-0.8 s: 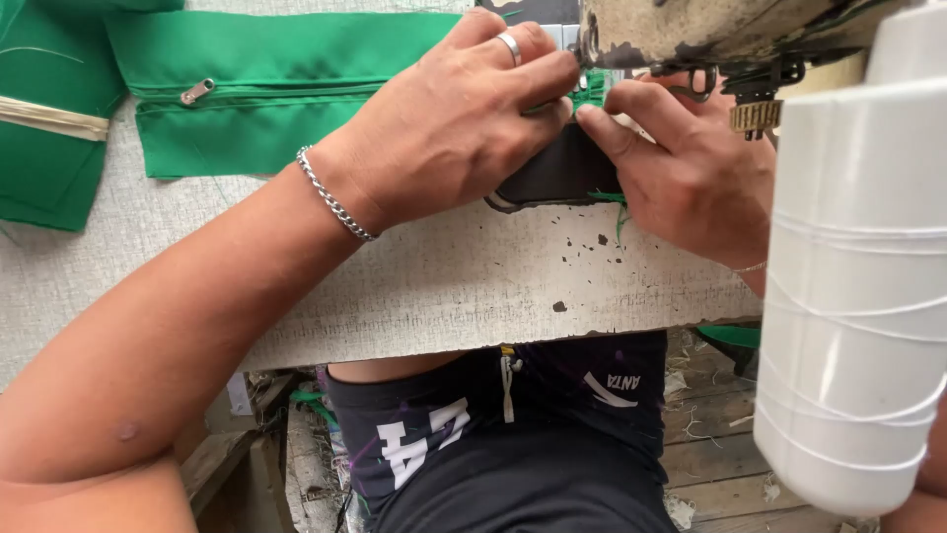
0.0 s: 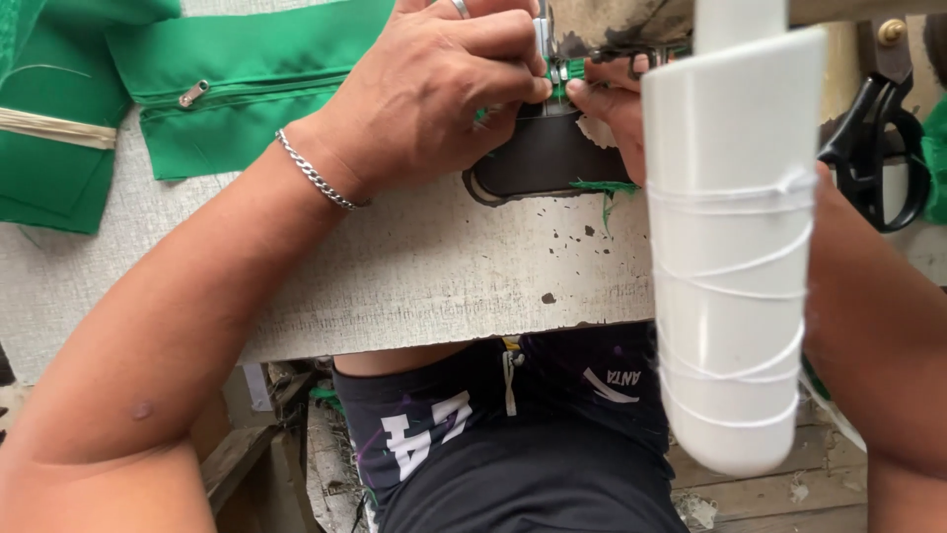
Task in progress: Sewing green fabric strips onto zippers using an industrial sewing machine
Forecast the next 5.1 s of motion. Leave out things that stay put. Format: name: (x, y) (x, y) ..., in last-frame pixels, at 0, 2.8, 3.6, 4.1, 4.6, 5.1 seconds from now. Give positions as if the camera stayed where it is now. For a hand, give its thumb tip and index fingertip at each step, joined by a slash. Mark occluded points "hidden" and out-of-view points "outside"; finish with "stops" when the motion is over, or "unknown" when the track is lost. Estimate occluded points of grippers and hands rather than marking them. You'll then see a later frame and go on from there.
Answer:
green fabric zipper panel: (326, 86) (274, 203) (208, 340) stops
blue thread snips: hidden (750, 152) (611, 221) (553, 250) (481, 261) (609, 224)
left hand: (499, 95)/(533, 110) (463, 239)/(450, 248) (378, 318)/(389, 313) (389, 305)/(397, 308) (399, 317)/(399, 317) (392, 315)/(392, 316)
right hand: (606, 58)/(625, 67) outside (572, 185)/(547, 145) (580, 256)/(573, 219) (523, 266)/(495, 240) (610, 191)/(588, 157)

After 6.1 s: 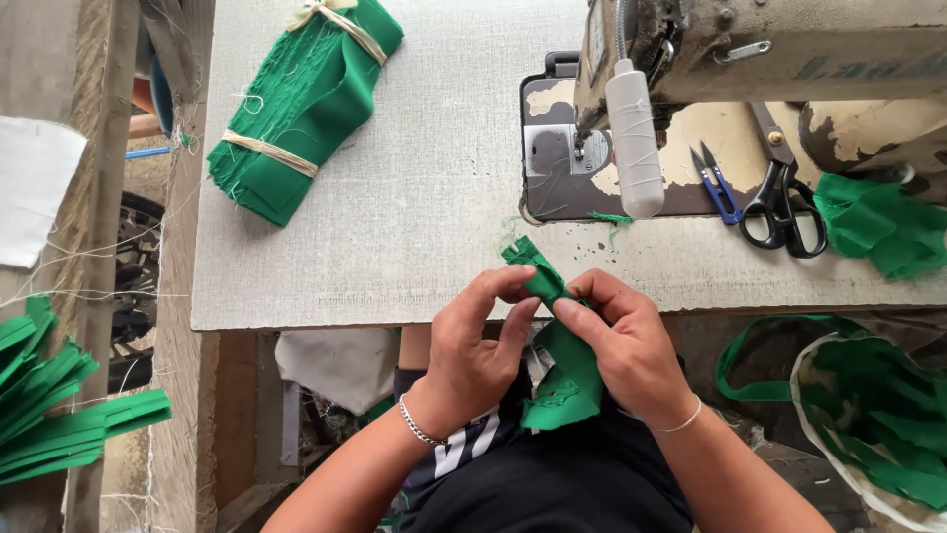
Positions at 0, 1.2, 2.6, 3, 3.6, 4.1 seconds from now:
green fabric zipper panel: (562, 348) (573, 367) (525, 315) (551, 346) (566, 322) (554, 342)
left hand: (531, 299)/(530, 266) (549, 315)/(521, 281) (507, 300)/(488, 302) (566, 355)/(552, 295) (557, 337)/(525, 264) (528, 313)/(517, 297)
right hand: (563, 299)/(561, 309) (557, 308)/(535, 295) (539, 330)/(530, 319) (555, 314)/(541, 322) (576, 296)/(570, 307) (567, 313)/(564, 338)

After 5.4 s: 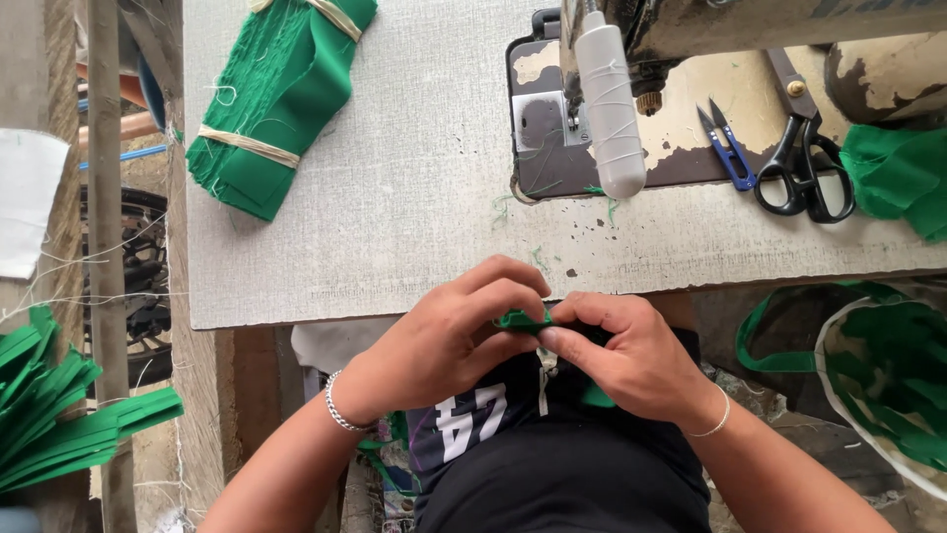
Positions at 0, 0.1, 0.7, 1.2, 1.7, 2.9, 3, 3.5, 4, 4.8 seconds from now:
green fabric zipper panel: (530, 320) (529, 322) (544, 326) (541, 325) (547, 337) (557, 334) (561, 335) (545, 316) (552, 305) (585, 277)
left hand: (538, 337)/(542, 314) (539, 336)/(542, 320) (558, 341)/(543, 330) (545, 315)/(549, 305) (544, 326)/(546, 323) (556, 330)/(499, 334) (555, 331)/(509, 320) (541, 295)/(531, 254) (540, 325)/(545, 276) (554, 289)/(566, 305)
right hand: (542, 332)/(535, 334) (542, 334)/(534, 336) (558, 330)/(540, 318) (565, 320)/(549, 321) (563, 336)/(558, 325) (563, 342)/(557, 332) (564, 347)/(553, 332) (556, 310)/(557, 315) (547, 323)/(549, 310) (600, 263)/(594, 277)

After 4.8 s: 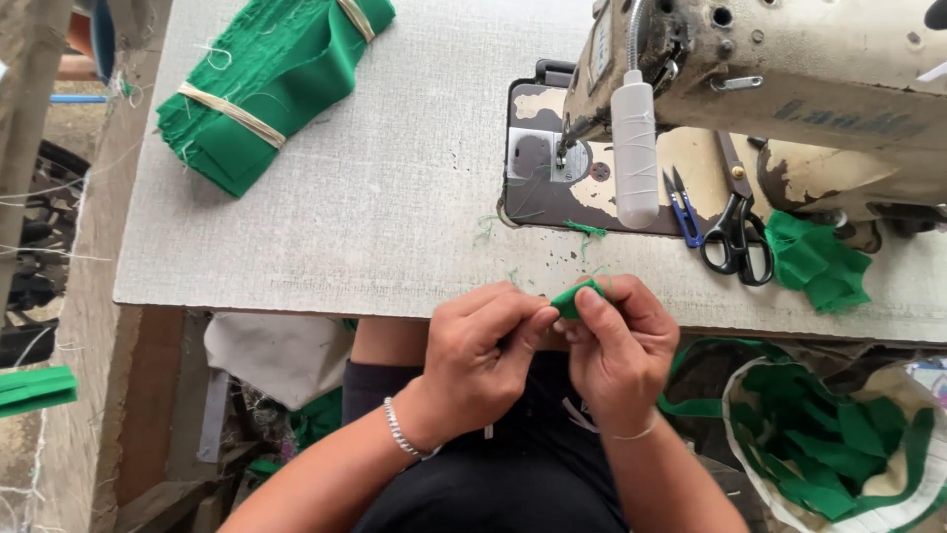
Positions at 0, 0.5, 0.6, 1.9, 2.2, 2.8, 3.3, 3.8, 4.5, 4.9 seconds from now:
green fabric zipper panel: (574, 299) (550, 285) (553, 297) (528, 320) (359, 97) (397, 120) (414, 142) (424, 182) stops
left hand: (550, 305)/(558, 322) (543, 302)/(536, 315) (546, 315)/(533, 326) (510, 309)/(512, 296) (488, 196)/(500, 192) (488, 252)/(498, 226) (491, 293)/(509, 239) (504, 283)/(524, 257) (510, 267)/(526, 250) (523, 263)/(526, 249)
right hand: (585, 290)/(577, 301) (567, 275)/(562, 297) (572, 278)/(567, 303) (534, 325)/(529, 312) (521, 217)/(517, 209) (516, 232)/(510, 193) (521, 297)/(532, 219) (518, 325)/(523, 240) (516, 317)/(522, 243) (546, 287)/(546, 262)

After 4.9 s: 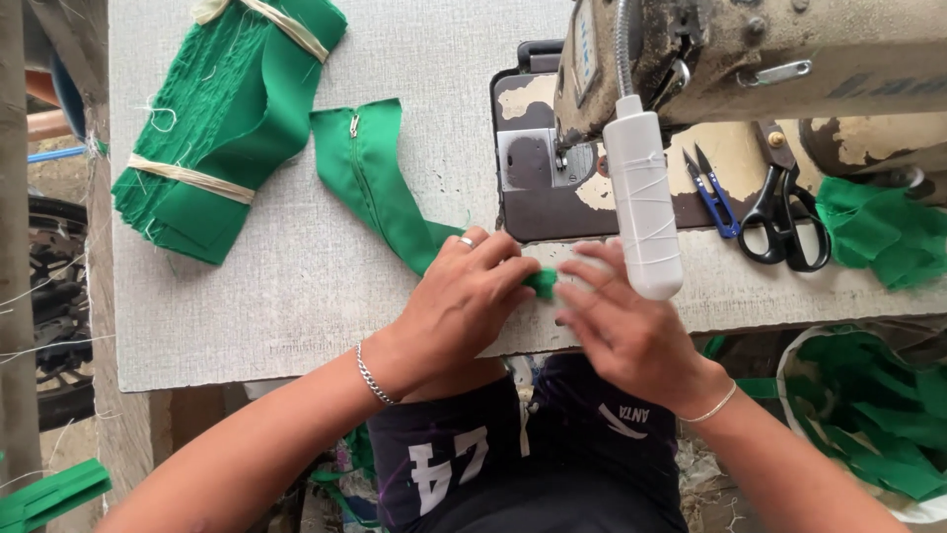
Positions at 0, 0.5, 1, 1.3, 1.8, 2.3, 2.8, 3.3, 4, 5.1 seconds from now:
green fabric zipper panel: (407, 225) (417, 234) (412, 246) (411, 249) (410, 253) (409, 249) (424, 248) (422, 255) (409, 258) (416, 277)
left hand: (529, 289)/(530, 274) (542, 313)/(531, 310) (546, 337)/(544, 339) (546, 338)/(546, 335) (533, 322)/(537, 321) (529, 331)/(537, 334) (543, 337)/(548, 338) (551, 358)/(551, 353) (538, 339)/(531, 341) (526, 345)/(532, 323)
right hand: (559, 314)/(554, 286) (561, 296)/(549, 280) (560, 326)/(547, 321) (552, 339)/(544, 325) (550, 310)/(534, 300) (545, 303)/(531, 312) (540, 310)/(531, 319) (541, 324)/(537, 334) (537, 337)/(524, 345) (541, 339)/(530, 335)

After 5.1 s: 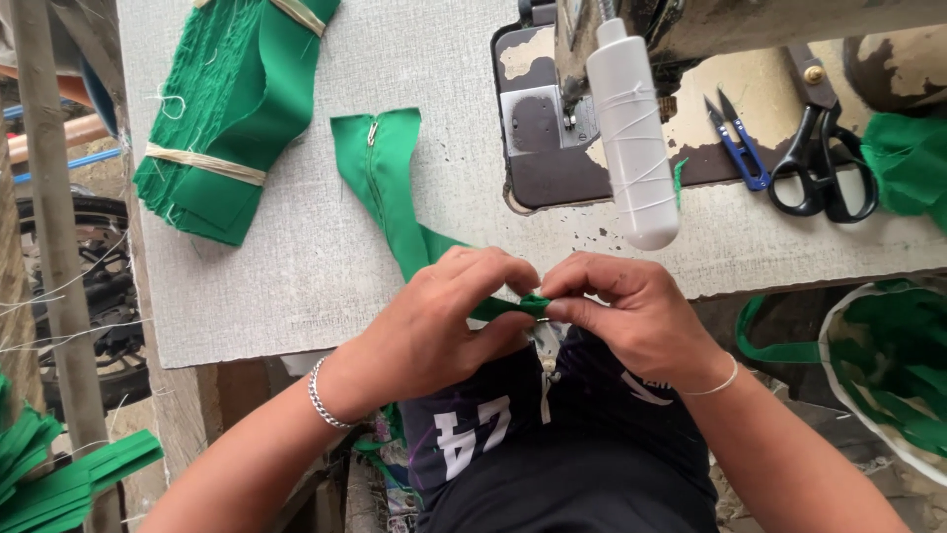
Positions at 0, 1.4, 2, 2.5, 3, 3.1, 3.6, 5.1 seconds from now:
green fabric zipper panel: (417, 249) (402, 241) (418, 249) (411, 247) (410, 251) (408, 253) (410, 252) (429, 291)
blue thread snips: (737, 141) (737, 141) (737, 141) (694, 140) (593, 288) (593, 294) (593, 292) hidden
left hand: (532, 312)/(534, 289) (538, 270)/(542, 274) (550, 298)/(557, 295) (519, 252)/(527, 254) (522, 265)/(527, 264) (520, 263)/(524, 263) (516, 267)/(522, 268) (555, 313)/(552, 318)
right hand: (550, 306)/(538, 303) (574, 281)/(565, 264) (554, 313)/(553, 308) (708, 152)/(707, 179) (578, 303)/(566, 261) (579, 304)/(569, 264) (578, 304)/(571, 261) (607, 332)/(628, 341)

